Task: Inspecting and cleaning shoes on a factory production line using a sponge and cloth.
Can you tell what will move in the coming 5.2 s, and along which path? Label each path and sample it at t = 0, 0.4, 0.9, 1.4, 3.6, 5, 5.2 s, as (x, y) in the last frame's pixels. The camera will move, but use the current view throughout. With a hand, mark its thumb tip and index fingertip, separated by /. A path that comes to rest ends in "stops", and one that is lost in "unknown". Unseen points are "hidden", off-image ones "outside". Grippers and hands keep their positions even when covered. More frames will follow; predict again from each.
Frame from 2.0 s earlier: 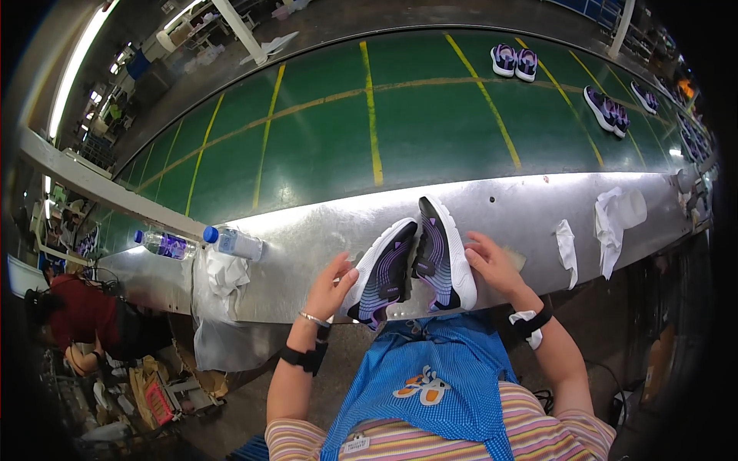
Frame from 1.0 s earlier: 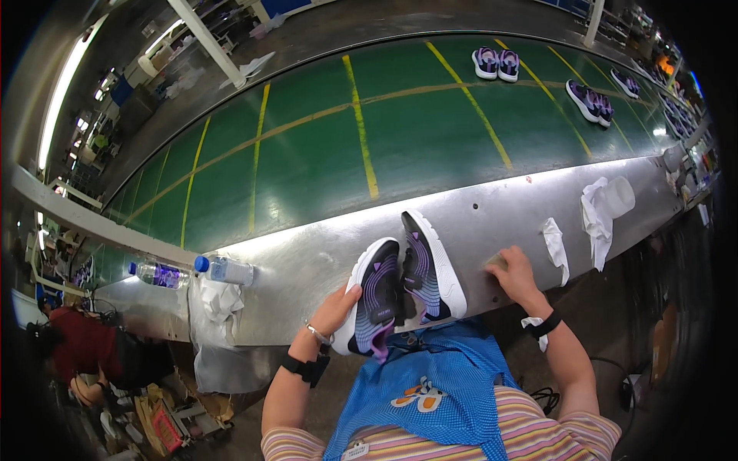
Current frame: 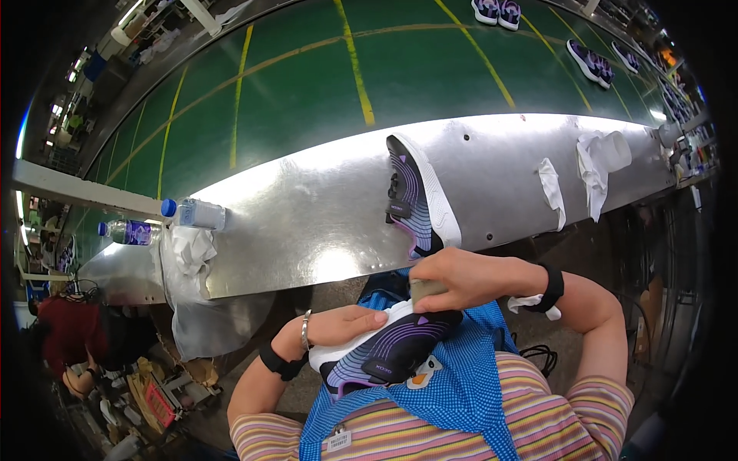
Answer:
black and purple sneaker: (386, 348) (388, 347) (390, 349) (399, 342) (406, 342) hidden hidden
beige sponge block: (426, 292) (438, 289) (433, 302) (428, 281) (511, 193) stops
small white cloth: (551, 190) (551, 190) (551, 190) (551, 190) (484, 286) hidden (611, 146)
left hand: (385, 313)/(389, 334) (391, 316)/(392, 334) (396, 318)/(396, 335) (403, 310)/(399, 323) (407, 311)/(406, 330) (408, 220)/(403, 231) (398, 229)/(395, 238)
right hand: (420, 311)/(423, 288) (428, 308)/(434, 288) (429, 317)/(434, 297) (429, 289)/(429, 266) (485, 277)/(480, 275) (611, 156)/(607, 154) (612, 150)/(609, 146)

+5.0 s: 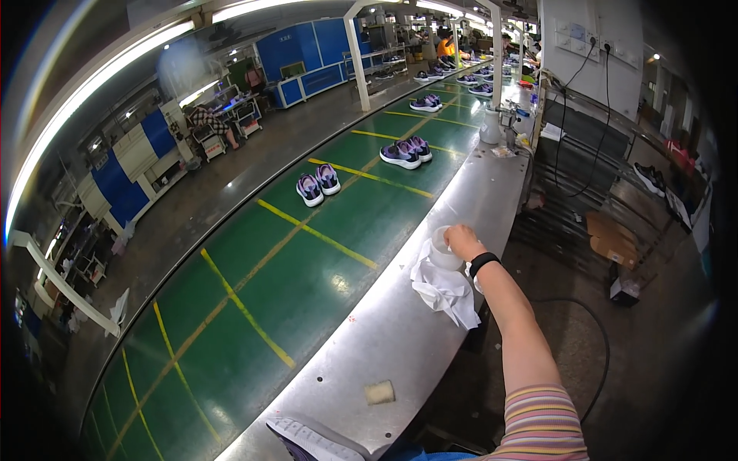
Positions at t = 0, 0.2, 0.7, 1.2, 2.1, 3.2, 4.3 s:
black and purple sneaker: hidden hidden outside outside outside (293, 454) (299, 259)
black and purple sneaker: (317, 443) (317, 443) (317, 443) (317, 443) (317, 443) (317, 443) (310, 235)
small white cloth: hidden (443, 238) (406, 451) outside (405, 336) stops
left hand: (331, 452)/(339, 454) (330, 460)/outside outside outside outside outside/(265, 455) (316, 454)/(290, 444)
right hand: (453, 241)/(449, 243) (448, 239)/(444, 238) outside/(389, 460) outside (381, 413)/(376, 413) (348, 460)/(326, 436) (332, 257)/(313, 239)

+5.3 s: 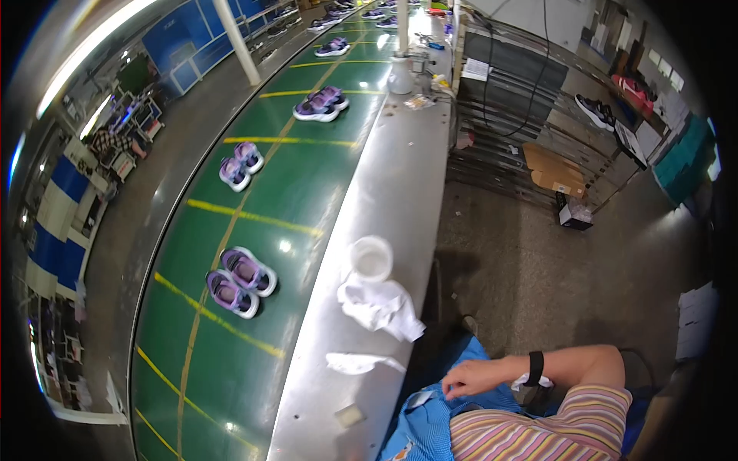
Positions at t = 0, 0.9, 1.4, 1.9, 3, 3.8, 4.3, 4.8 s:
large white plastic jug: hidden hidden hidden hidden (454, 200) (450, 192) (467, 197) (570, 161)
left hand: outside (464, 341)/(457, 341) (475, 266)/(467, 270) (441, 213)/(434, 207) (472, 215)/(463, 223) (466, 201)/(447, 201) (467, 202)/(453, 200) (573, 162)/(560, 159)
right hand: (449, 399)/(447, 394) (457, 216)/(447, 204) (436, 203)/(431, 200) (421, 188)/(418, 186) (451, 204)/(450, 204) (504, 194)/(501, 195) (563, 226)/(561, 229) (560, 246)/(558, 247)

